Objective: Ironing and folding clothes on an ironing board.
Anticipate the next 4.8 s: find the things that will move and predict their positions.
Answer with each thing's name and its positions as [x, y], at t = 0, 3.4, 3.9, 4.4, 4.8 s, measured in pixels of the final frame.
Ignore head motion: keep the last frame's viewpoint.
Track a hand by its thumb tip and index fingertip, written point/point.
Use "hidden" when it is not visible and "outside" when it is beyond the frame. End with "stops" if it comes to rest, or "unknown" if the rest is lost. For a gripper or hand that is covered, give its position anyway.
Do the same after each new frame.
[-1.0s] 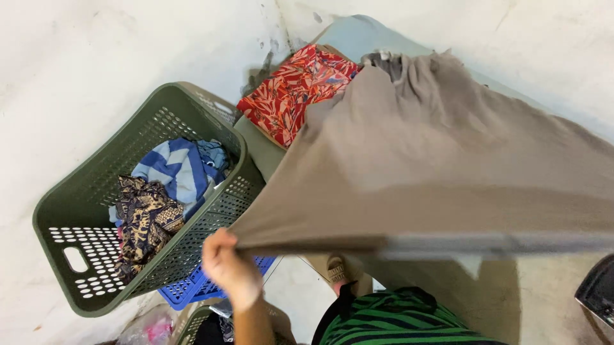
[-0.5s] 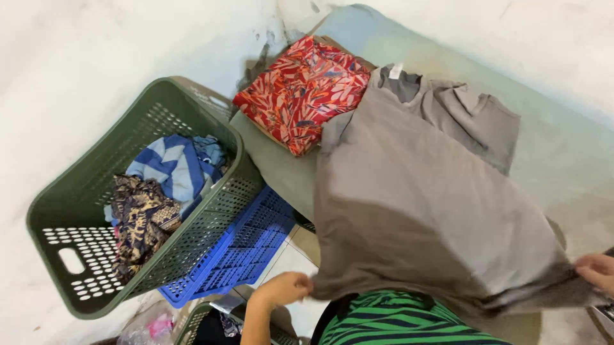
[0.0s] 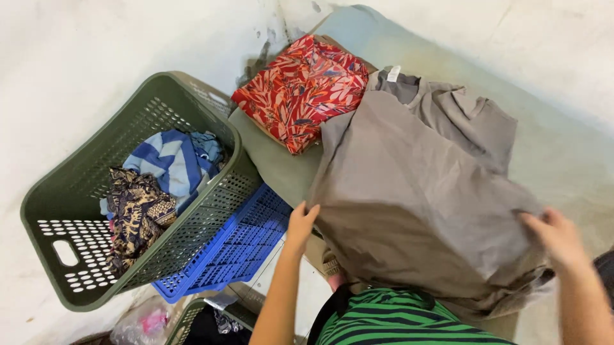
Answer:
gray-brown t-shirt: [427, 196] [438, 188] [420, 195] [409, 186] [413, 191]
black iron with wooden handle: [605, 273] [605, 273] [605, 273] [477, 175] [428, 138]
left hand: [318, 212]/[312, 209] [347, 306]/[339, 313] [321, 218]/[306, 218] [328, 196]/[321, 182] [334, 200]/[329, 186]

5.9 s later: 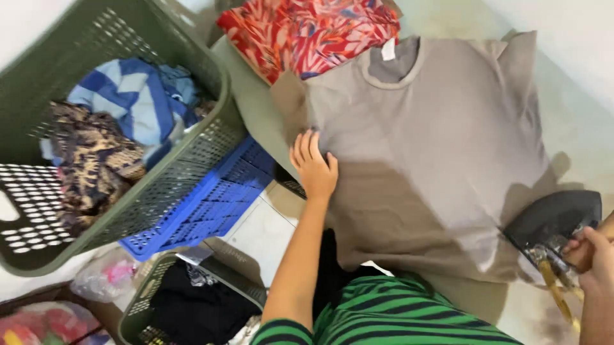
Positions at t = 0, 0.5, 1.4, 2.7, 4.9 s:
gray-brown t-shirt: [422, 158] [432, 171] [427, 163] [427, 185] [429, 103]
black iron with wooden handle: [558, 228] [413, 186] [374, 171] [554, 254] [580, 277]
left hand: [329, 155]/[314, 137] [309, 169]/[301, 166] [356, 260]/[353, 251] [353, 264]/[347, 246] [348, 208]/[343, 199]
right hand: [585, 232]/[584, 240] [424, 194]/[434, 178] [392, 173]/[389, 155] [562, 218]/[574, 213] [555, 133]/[575, 105]

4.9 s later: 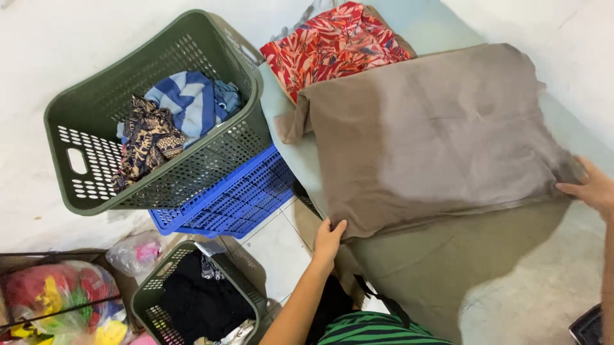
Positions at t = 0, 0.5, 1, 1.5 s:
gray-brown t-shirt: [432, 139] [441, 164] [436, 167] [440, 170]
black iron with wooden handle: [590, 328] [590, 328] [574, 321] [376, 216]
left hand: [346, 221]/[344, 215] [360, 283]/[354, 280] [363, 271]/[353, 257] [366, 291]/[360, 274]

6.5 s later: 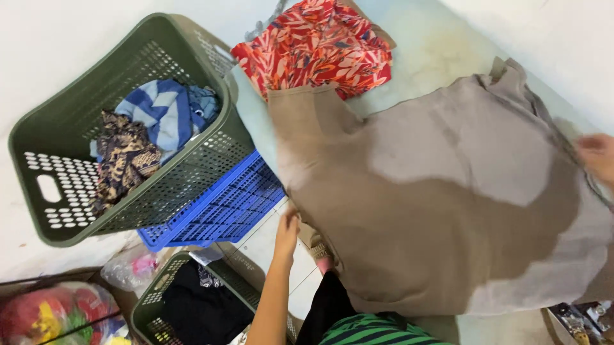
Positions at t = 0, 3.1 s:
gray-brown t-shirt: [441, 201] [270, 1]
left hand: [298, 219]/[299, 212] [53, 22]/[36, 14]

